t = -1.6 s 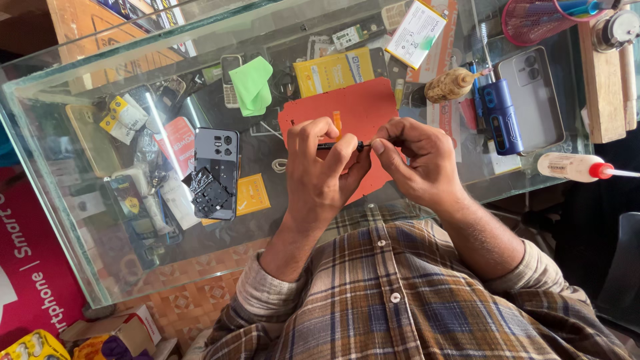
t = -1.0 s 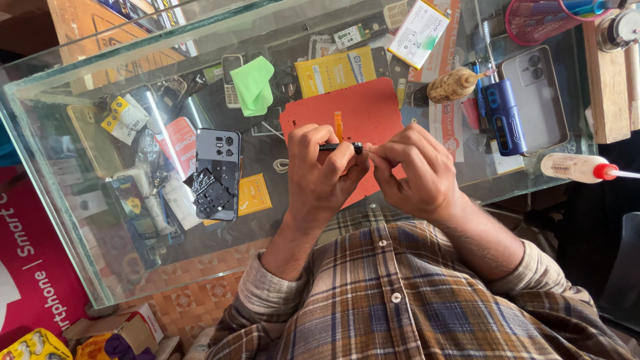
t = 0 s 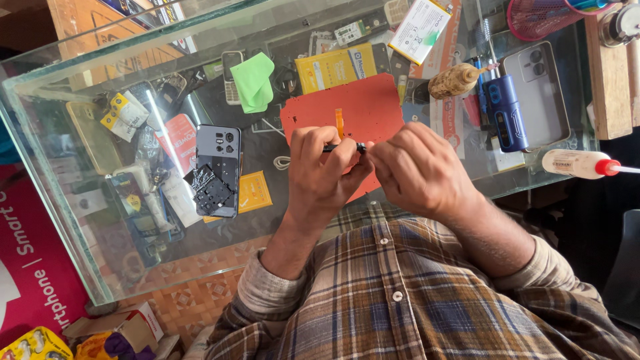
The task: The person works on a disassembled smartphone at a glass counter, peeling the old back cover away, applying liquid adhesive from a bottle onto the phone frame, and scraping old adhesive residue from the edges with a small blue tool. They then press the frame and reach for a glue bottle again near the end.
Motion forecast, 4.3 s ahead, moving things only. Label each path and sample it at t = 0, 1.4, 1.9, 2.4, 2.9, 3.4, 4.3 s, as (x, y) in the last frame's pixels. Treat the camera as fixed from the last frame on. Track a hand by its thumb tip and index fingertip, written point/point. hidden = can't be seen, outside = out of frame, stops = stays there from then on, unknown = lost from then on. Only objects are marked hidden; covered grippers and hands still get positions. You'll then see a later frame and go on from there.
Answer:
black smartphone with orange flex cable: (340, 148) (334, 144) (306, 142) (305, 144) (308, 147) (302, 145) (304, 139)
grimy brown needle-tip bottle: (454, 81) (454, 81) (454, 81) (454, 81) (454, 81) (440, 81) (383, 173)
small metal scraper blade: hidden (355, 149) (341, 146) (326, 142) hidden hidden hidden
left hand: (364, 152)/(352, 142) (357, 150)/(335, 140) (331, 126)/(311, 127) (322, 124)/(298, 122) (296, 115)/(278, 120) (286, 109)/(267, 117) (301, 102)/(280, 112)
right hand: (375, 153)/(376, 145) (358, 155)/(368, 154) (342, 151)/(354, 152) (333, 149)/(345, 146) (395, 132)/(418, 122) (434, 98)/(461, 77) (372, 180)/(386, 149)

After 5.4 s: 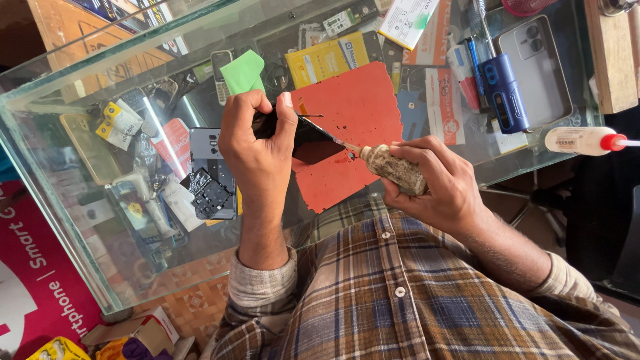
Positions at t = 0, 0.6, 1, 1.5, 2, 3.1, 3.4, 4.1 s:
black smartphone with orange flex cable: (300, 135) (277, 140) (280, 142) (289, 137) (321, 130) (335, 131) (335, 130) (325, 132)
grimy brown needle-tip bottle: (394, 169) (391, 175) (384, 181) (469, 60) (448, 53) stops
left hand: (286, 96)/(266, 108) (230, 104)/(222, 117) (229, 107)/(220, 119) (253, 110)/(243, 122) (301, 111)/(285, 123) (347, 131)/(326, 125) (342, 129)/(324, 122) (324, 132)/(316, 100)
right hand: (388, 179)/(395, 149) (386, 186)/(393, 156) (378, 192)/(386, 164) (459, 81)/(501, 41) (435, 86)/(459, 66) (360, 138)/(370, 133) (357, 142)/(365, 138) (354, 145)/(361, 142)

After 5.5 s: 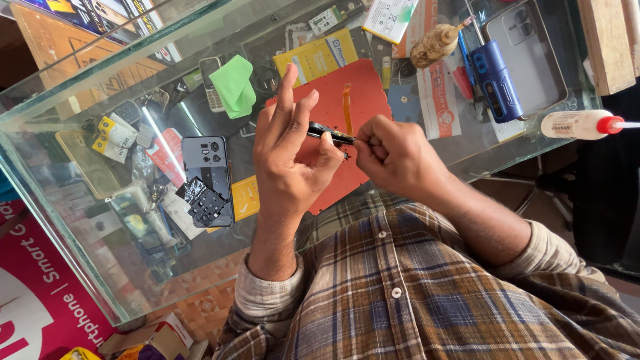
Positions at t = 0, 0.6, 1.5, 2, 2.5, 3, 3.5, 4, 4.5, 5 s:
black smartphone with orange flex cable: (322, 132) (324, 132) (318, 135) (319, 134) (322, 138) (325, 140) (327, 141) (332, 137) (376, 153) (379, 155)
small metal scraper blade: (353, 140) (358, 140) (356, 146) (362, 148) (366, 154) (367, 155) (370, 158) (384, 154) (407, 147) (401, 148)
left hand: (325, 136)/(310, 93) (321, 136)/(307, 86) (295, 127)/(273, 79) (298, 126)/(275, 75) (302, 130)/(285, 75) (308, 132)/(295, 82) (313, 135)/(301, 78) (337, 144)/(301, 92) (383, 181)/(378, 153) (386, 185)/(383, 158)
right hand: (358, 148)/(367, 141) (361, 147)/(369, 146) (357, 159)/(363, 154) (366, 158)/(371, 154) (368, 157)/(377, 154) (369, 158)/(375, 160) (371, 160)/(375, 165) (405, 167)/(413, 165) (434, 147)/(419, 134) (427, 139)/(410, 129)

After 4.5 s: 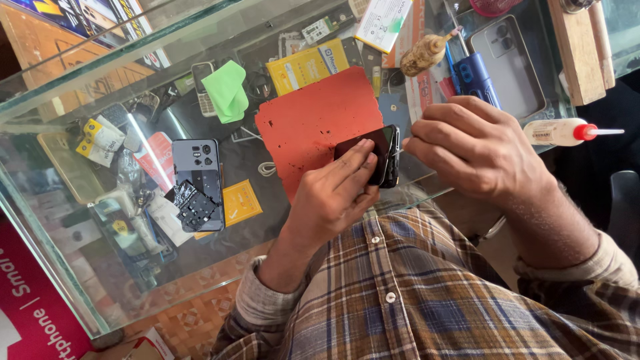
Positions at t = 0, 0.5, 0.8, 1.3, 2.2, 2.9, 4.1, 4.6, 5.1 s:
black smartphone with orange flex cable: (368, 157) (371, 159) (368, 160) (346, 168) (324, 135) (320, 137) (310, 147) stops
grimy brown needle-tip bottle: (423, 55) (423, 55) (423, 55) (423, 55) (423, 55) (423, 55) (449, 157) (441, 178) (439, 179)
small metal scraper blade: (400, 149) (394, 150) (391, 151) (386, 152) (362, 145) hidden (373, 116) stops
left hand: (375, 185)/(371, 157) (378, 189)/(375, 162) (373, 186)/(370, 162) (321, 176)/(328, 166) (358, 147)/(309, 114) (347, 150)/(313, 122) (321, 155)/(299, 141) (311, 150)/(300, 148) (309, 151)/(298, 151)
right hand: (425, 151)/(411, 138) (417, 144)/(402, 134) (417, 126)/(402, 119) (397, 152)/(392, 146) (366, 151)/(371, 145) (376, 122)/(377, 114) (432, 178)/(444, 133) (422, 197)/(449, 153) (419, 200)/(447, 153)

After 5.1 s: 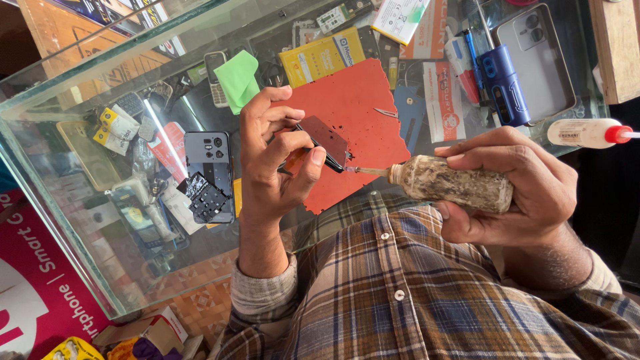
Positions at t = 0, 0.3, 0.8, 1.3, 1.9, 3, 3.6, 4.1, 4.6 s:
black smartphone with orange flex cable: (318, 147) (316, 147) (306, 150) (306, 150) (305, 151) (312, 148) (317, 145) (321, 142) (322, 138)
grimy brown needle-tip bottle: (452, 184) (448, 181) (420, 170) (411, 167) (408, 160) (452, 84) (442, 53) stops
small metal scraper blade: (386, 113) (386, 113) (386, 113) (386, 113) (386, 113) (386, 113) (386, 113) (378, 118) (380, 127)
left hand: (319, 147)/(309, 147) (314, 150)/(307, 149) (288, 157)/(283, 153) (283, 162)/(281, 154) (280, 163)/(277, 156) (319, 169)/(294, 150) (348, 161)/(308, 140) (353, 160)/(319, 138) (355, 158)/(326, 138)
right hand: (430, 203)/(463, 156) (426, 194)/(455, 152) (409, 183)/(424, 152) (401, 180)/(414, 152) (399, 172)/(411, 145) (444, 97)/(476, 78) (429, 88)/(447, 78) (381, 125)/(385, 121) (379, 125)/(392, 119)

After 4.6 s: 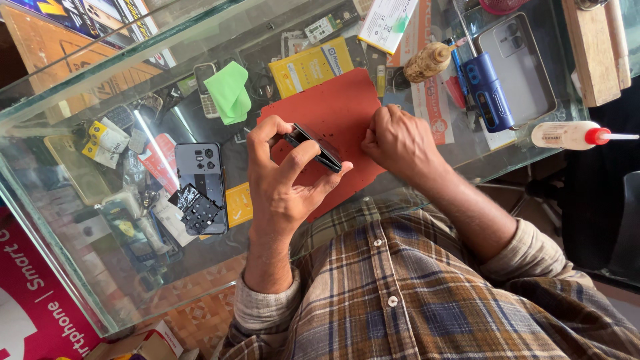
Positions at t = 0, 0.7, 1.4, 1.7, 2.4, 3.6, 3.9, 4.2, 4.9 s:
small metal scraper blade: (369, 134) (373, 152) (363, 156) (356, 161) (348, 159) (352, 162) (350, 159) (348, 157) (343, 154)
left hand: (347, 165)/(318, 147) (342, 162)/(318, 148) (331, 148)/(321, 143) (329, 149)/(320, 142) (326, 151)/(318, 139) (324, 158)/(317, 145) (323, 160)/(316, 142) (325, 160)/(316, 142) (337, 160)/(315, 150)
right hand: (370, 132)/(382, 125) (383, 159)/(383, 150) (372, 162)/(374, 155) (360, 171)/(366, 169) (350, 169)/(358, 165) (353, 167)/(360, 165) (350, 167)/(361, 166) (346, 166)/(357, 163) (343, 157)/(349, 156)

